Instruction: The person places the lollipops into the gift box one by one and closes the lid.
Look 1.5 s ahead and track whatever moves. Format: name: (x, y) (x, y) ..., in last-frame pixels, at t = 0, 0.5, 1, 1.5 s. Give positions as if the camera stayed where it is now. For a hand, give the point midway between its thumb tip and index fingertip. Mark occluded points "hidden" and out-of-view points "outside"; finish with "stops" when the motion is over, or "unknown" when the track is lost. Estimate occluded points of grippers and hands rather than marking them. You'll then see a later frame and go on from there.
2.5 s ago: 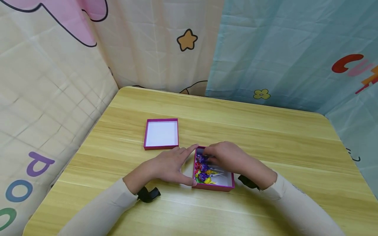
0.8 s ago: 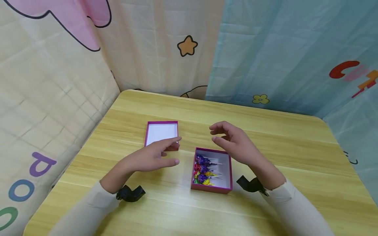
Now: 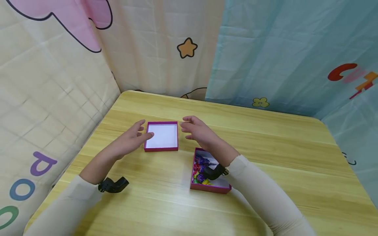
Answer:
magenta gift box lid: (162, 136) (162, 136) (163, 135) (168, 129)
left hand: (147, 127) (148, 126) (149, 125) (151, 120)
right hand: (179, 121) (171, 127) (173, 128) (178, 123)

